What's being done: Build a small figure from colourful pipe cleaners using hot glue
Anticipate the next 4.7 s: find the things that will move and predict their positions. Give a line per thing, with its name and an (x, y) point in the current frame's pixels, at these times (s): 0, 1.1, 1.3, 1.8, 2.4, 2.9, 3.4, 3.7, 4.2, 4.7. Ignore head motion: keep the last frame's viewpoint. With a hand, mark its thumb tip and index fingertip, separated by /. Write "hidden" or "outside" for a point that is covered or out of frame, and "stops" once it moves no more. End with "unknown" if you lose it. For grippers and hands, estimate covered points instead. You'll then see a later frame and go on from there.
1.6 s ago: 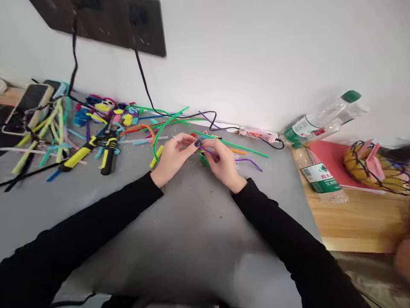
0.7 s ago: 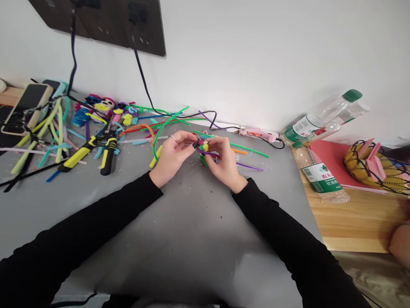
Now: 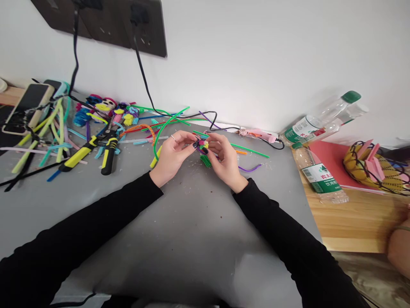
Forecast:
left hand: (201, 145)/(194, 141) (200, 146)/(193, 140) (200, 145)/(194, 140) (200, 145)/(194, 140) (198, 146)/(194, 143) (197, 146)/(194, 142) (200, 146)/(198, 148) (200, 148)/(198, 152) (197, 144)/(194, 146) (198, 147)/(194, 148)
right hand: (208, 150)/(207, 137) (208, 151)/(201, 140) (207, 151)/(201, 142) (207, 150)/(202, 145) (206, 150)/(202, 142) (207, 149)/(202, 145) (208, 148)/(203, 144) (207, 148)/(203, 144) (206, 149)/(202, 145) (206, 149)/(202, 147)

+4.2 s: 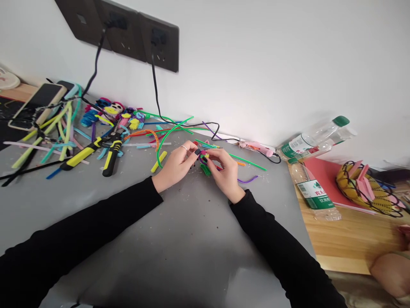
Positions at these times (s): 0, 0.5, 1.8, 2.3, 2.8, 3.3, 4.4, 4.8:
left hand: (199, 152)/(196, 154) (200, 155)/(196, 156) (201, 154)/(205, 153) (204, 157)/(206, 155) (206, 159)/(204, 156) (206, 158)/(202, 159) (205, 158)/(208, 152) (206, 158)/(207, 153)

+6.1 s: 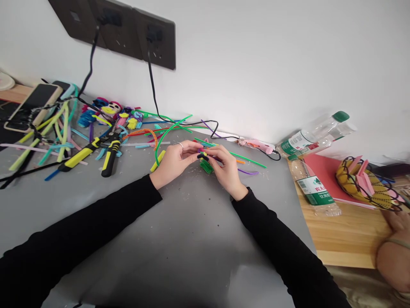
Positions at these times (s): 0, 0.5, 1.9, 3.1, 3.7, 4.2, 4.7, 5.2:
right hand: (206, 156)/(202, 154) (207, 156)/(204, 157) (209, 153)/(208, 156) (208, 155)/(214, 154) (207, 156)/(207, 158) (207, 156)/(204, 157) (209, 155)/(207, 156) (209, 154)/(207, 157)

